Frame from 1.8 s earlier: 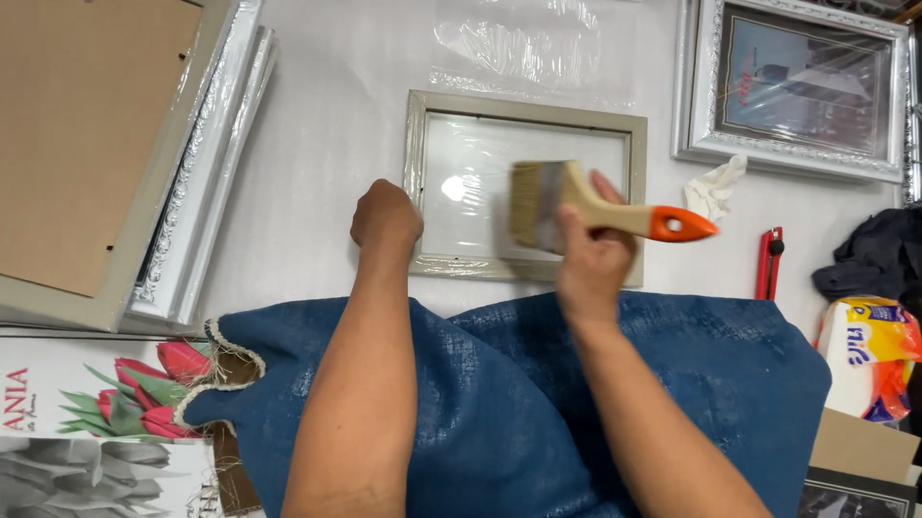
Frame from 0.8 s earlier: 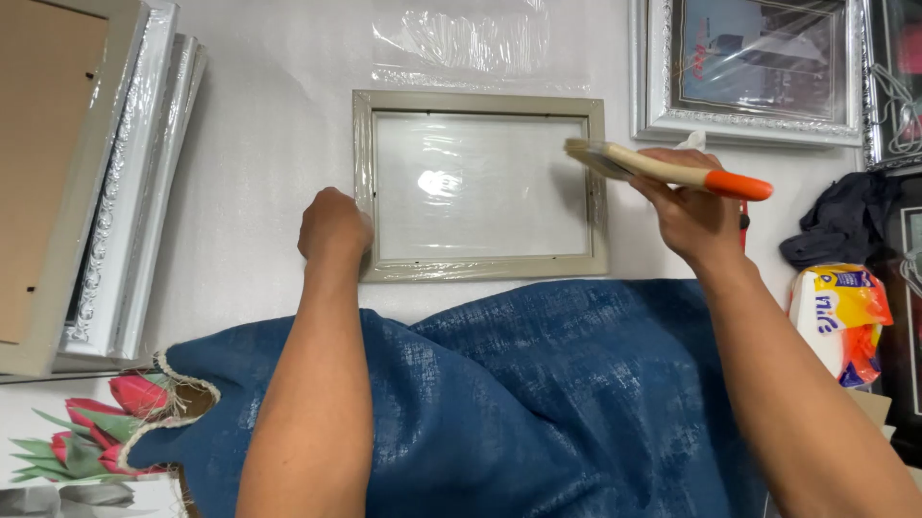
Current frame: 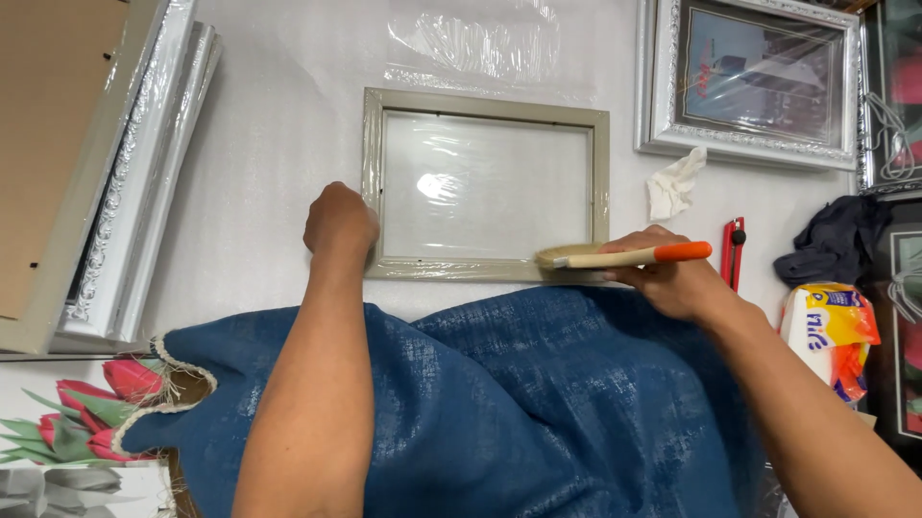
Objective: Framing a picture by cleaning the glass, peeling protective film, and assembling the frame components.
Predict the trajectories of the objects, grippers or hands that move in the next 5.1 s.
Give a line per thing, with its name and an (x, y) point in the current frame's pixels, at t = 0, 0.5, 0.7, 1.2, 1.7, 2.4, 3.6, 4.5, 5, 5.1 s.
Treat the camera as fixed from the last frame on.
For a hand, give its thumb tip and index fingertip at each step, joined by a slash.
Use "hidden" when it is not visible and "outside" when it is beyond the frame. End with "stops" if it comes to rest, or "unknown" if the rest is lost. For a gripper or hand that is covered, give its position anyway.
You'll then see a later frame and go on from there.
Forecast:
orange-tipped wooden paintbrush: (612, 259) (539, 158) (524, 157) (550, 248) (477, 151) (466, 269) (458, 249) (393, 108) (515, 124) (530, 124)
left hand: (358, 219)/(353, 213) (356, 222)/(352, 216) (357, 221)/(350, 215) (356, 214)/(351, 207) (360, 221)/(351, 211) (355, 216)/(356, 211) (258, 117)/(274, 102) (250, 109)/(276, 113) stops
right hand: (611, 275)/(605, 258) (531, 161)/(533, 146) (514, 160)/(516, 145) (548, 271)/(540, 247) (479, 155)/(468, 136) (467, 285)/(458, 266) (441, 259)/(454, 244) (376, 116)/(386, 131) (500, 128)/(507, 140) (518, 131)/(525, 139)

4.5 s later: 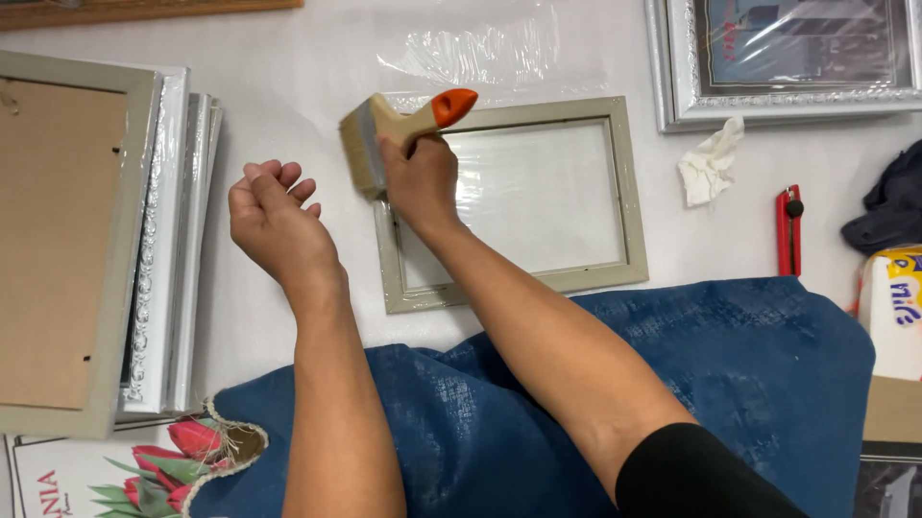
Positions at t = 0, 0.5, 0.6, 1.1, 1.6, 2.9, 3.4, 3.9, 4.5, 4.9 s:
orange-tipped wooden paintbrush: (399, 132) (530, 128) (548, 126) (654, 124) (718, 168) (492, 133) (428, 226) (598, 241) (770, 280) (752, 267)
right hand: (382, 145)/(395, 156) (514, 136)/(523, 145) (533, 135)/(542, 142) (636, 127)/(640, 137) (698, 166)/(699, 170) (491, 147)/(494, 152) (423, 238)/(431, 243) (611, 253)/(597, 234) (773, 295)/(778, 289) (693, 206)/(688, 186)

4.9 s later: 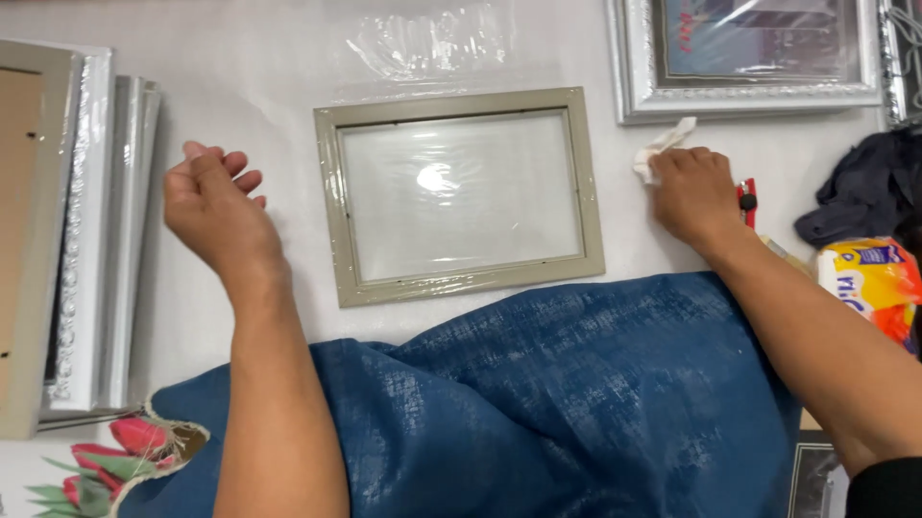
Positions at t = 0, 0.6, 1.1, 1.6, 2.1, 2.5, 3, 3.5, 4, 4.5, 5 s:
crumpled white tissue: (660, 151) (464, 216) (458, 217) (496, 120) (492, 208) (468, 129) (356, 124) (485, 125) (535, 149) (499, 207) (344, 239)
left hand: (187, 149)/(223, 152) (176, 139)/(211, 144) (235, 138)/(254, 140) (332, 221)/(319, 212) (332, 220)/(318, 214) (330, 223)/(318, 215) (331, 222)/(318, 211) (332, 220)/(319, 211) (330, 218)/(318, 211) (331, 212)/(320, 205) (329, 211)/(318, 203)
right hand: (661, 182)/(656, 162) (483, 233)/(483, 195) (449, 269)/(456, 223) (452, 187)/(492, 132) (465, 284)/(485, 223) (425, 203)/(462, 149) (297, 174)/(334, 134) (424, 152)/(465, 126) (489, 191)/(524, 160) (474, 281)/(495, 229) (357, 298)/(359, 260)

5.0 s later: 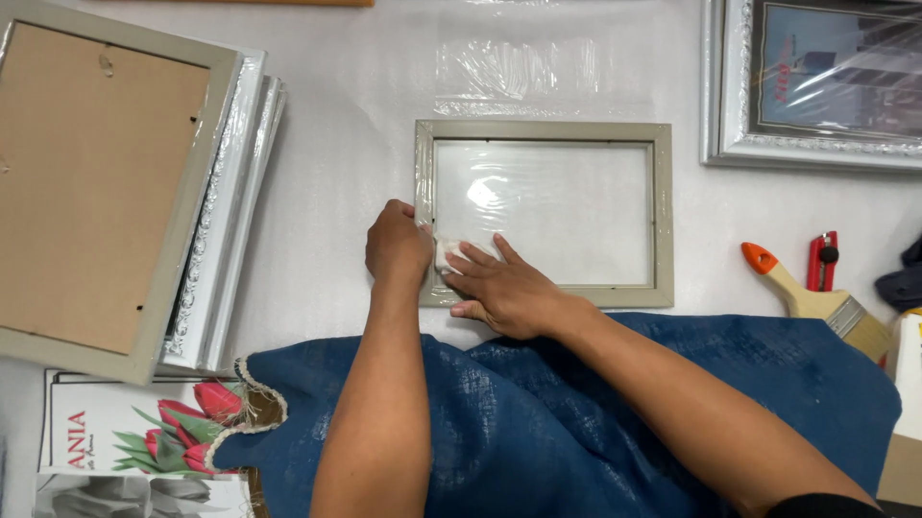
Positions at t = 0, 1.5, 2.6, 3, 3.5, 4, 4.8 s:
crumpled white tissue: (448, 256) (533, 156) (449, 167) (446, 240) (621, 264) (631, 171) (556, 174)
right hand: (449, 312)/(449, 277) (478, 231)/(513, 175) (429, 217)/(439, 177) (434, 308)/(437, 257) (591, 306)/(620, 272) (588, 201)/(626, 174) (516, 223)/(546, 180)

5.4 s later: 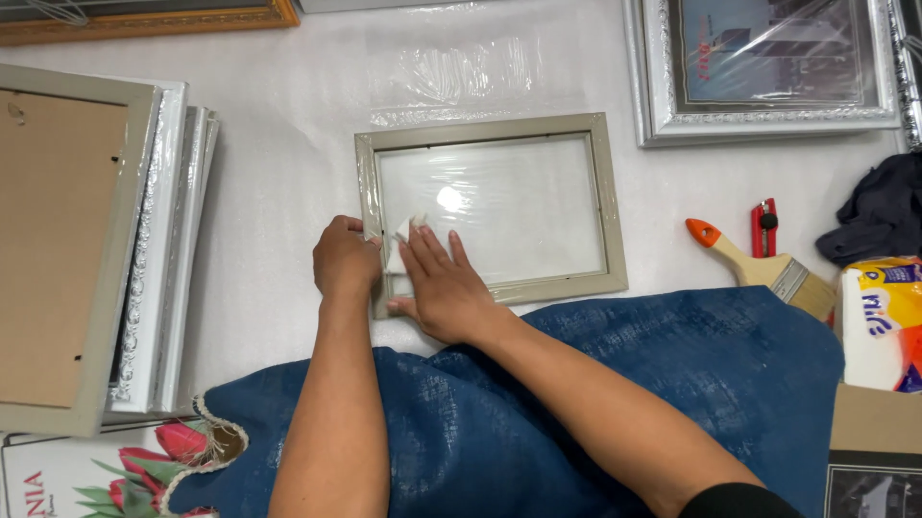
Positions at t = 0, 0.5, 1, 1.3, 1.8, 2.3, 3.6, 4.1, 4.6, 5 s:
crumpled white tissue: (406, 243) (537, 235) (497, 255) (582, 253) (600, 269) (604, 286) (702, 242) hidden hidden hidden
left hand: (374, 243)/(360, 234) (373, 241)/(360, 232) (375, 242)/(362, 232) (377, 248)/(363, 237) (372, 264)/(333, 246) (379, 287)/(349, 264) (358, 317)/(318, 291) outside outside outside
right hand: (386, 303)/(406, 246) (479, 277)/(530, 232) (478, 309)/(493, 258) (558, 293)/(571, 255) (570, 287)/(567, 258) (576, 281)/(576, 284) (713, 224)/(726, 209) outside outside outside

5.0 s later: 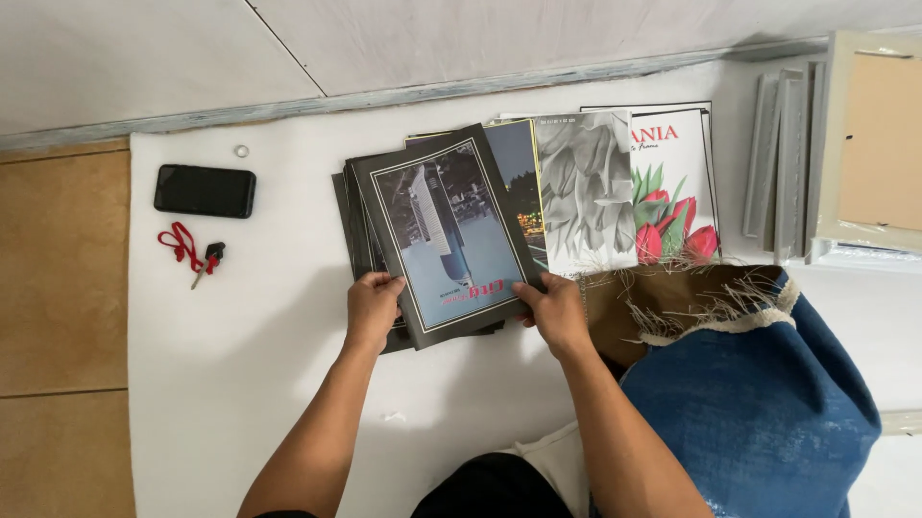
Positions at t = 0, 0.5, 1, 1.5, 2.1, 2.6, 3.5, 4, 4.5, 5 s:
city skyscraper print with dark border: (448, 235) (497, 235) (728, 354) outside outside outside outside outside outside outside
left hand: (403, 280)/(397, 281) (411, 267)/(418, 263) (574, 257)/(567, 223) outside outside outside (908, 502)/(910, 491) (908, 508)/(906, 489) (895, 508)/(904, 484) outside
right hand: (515, 287)/(518, 296) (555, 279)/(578, 259) (893, 452)/outside outside outside outside outside outside outside outside

